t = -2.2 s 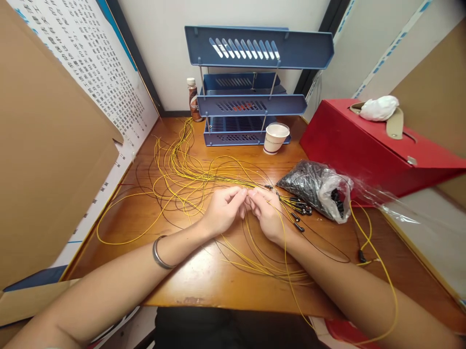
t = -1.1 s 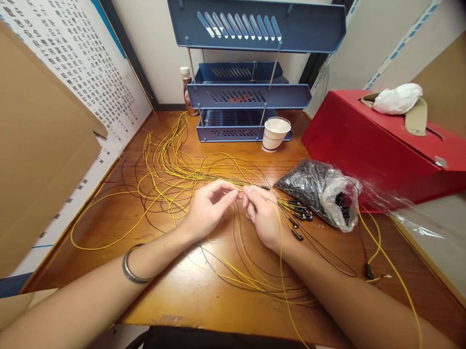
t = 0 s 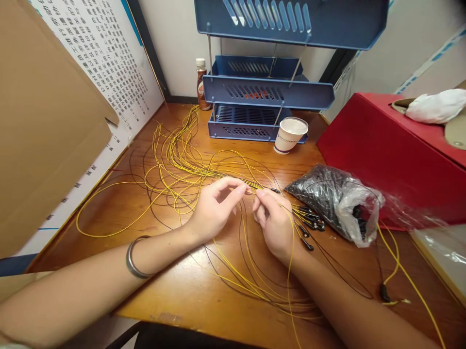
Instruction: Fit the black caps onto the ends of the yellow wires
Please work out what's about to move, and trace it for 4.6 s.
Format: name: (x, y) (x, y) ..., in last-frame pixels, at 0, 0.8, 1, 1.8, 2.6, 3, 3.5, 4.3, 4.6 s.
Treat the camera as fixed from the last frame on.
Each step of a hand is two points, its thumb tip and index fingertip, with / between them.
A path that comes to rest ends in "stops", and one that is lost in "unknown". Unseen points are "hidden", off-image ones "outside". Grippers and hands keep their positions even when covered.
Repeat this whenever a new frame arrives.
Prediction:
left hand: (248, 190)/(248, 192) (249, 197)/(249, 202) (250, 199)/(250, 205) stops
right hand: (255, 188)/(256, 212) (263, 187)/(257, 209) (263, 185)/(259, 210) (265, 183)/(260, 211) (260, 186)/(257, 211) (257, 191)/(257, 213) stops

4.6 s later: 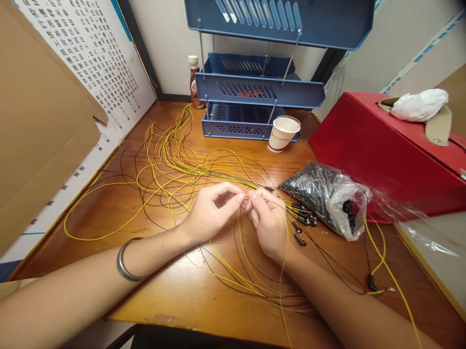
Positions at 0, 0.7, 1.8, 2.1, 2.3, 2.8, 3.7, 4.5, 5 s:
left hand: (246, 198)/(247, 204) (242, 191)/(242, 201) (247, 194)/(246, 195) (246, 193)/(244, 194) (244, 192)/(243, 193) (243, 190)/(241, 191) (248, 196)/(248, 194) (245, 192)/(244, 192) (243, 190)/(243, 191)

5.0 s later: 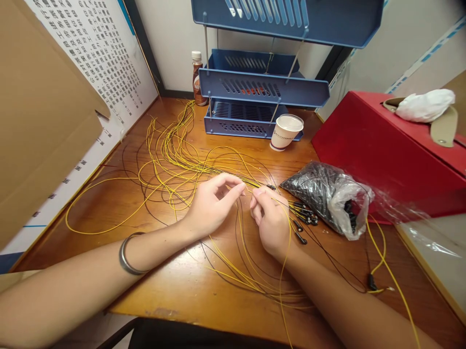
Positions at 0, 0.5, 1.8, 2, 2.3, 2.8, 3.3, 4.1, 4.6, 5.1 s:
left hand: (246, 187)/(245, 189) (245, 186)/(243, 188) (251, 194)/(250, 195) (250, 194)/(250, 196) (249, 193)/(250, 197) (248, 192)/(250, 192) (250, 195)/(250, 197) (251, 193)/(249, 196) (251, 191)/(249, 196) (239, 175)/(236, 194)

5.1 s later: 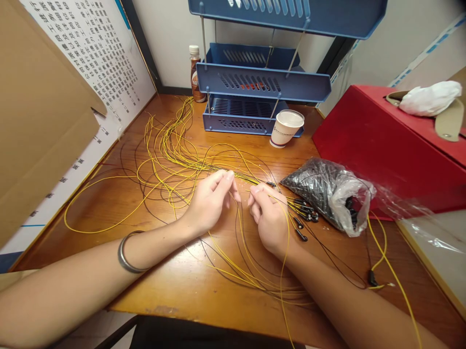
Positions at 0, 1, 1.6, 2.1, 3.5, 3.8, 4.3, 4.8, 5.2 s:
yellow wire with black plug: (288, 219) (286, 219) (286, 219) (287, 220) (287, 220) (287, 220) (288, 224) (288, 227) (288, 231)
left hand: (238, 172)/(236, 192) (251, 184)/(245, 200) (244, 179)/(238, 205) (251, 190)/(246, 193) (251, 192)/(245, 197) (250, 190)/(244, 197) (252, 188)/(241, 200) (253, 186)/(241, 205) (252, 185)/(240, 207)

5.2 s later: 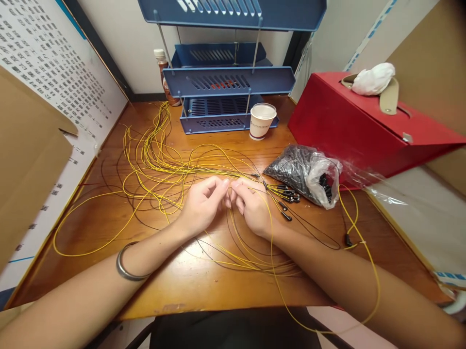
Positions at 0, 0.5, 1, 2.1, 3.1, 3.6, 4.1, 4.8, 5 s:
left hand: (233, 180)/(227, 202) (230, 179)/(227, 202) (231, 180)/(227, 201) (234, 180)/(230, 199) (236, 182)/(230, 197) (236, 185)/(229, 201) (239, 184)/(227, 204) (211, 167)/(207, 183) (200, 161)/(198, 176)

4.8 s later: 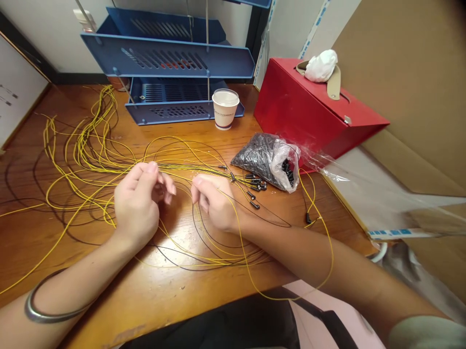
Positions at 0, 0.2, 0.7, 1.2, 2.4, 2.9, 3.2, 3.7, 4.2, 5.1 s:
left hand: (161, 164)/(161, 182) (146, 157)/(146, 176) (109, 155)/(153, 182) (168, 166)/(172, 196) (174, 168)/(183, 196) (148, 165)/(157, 192) (148, 164)/(158, 192) (165, 167)/(172, 193) (187, 179)/(189, 206) (174, 171)/(179, 198)

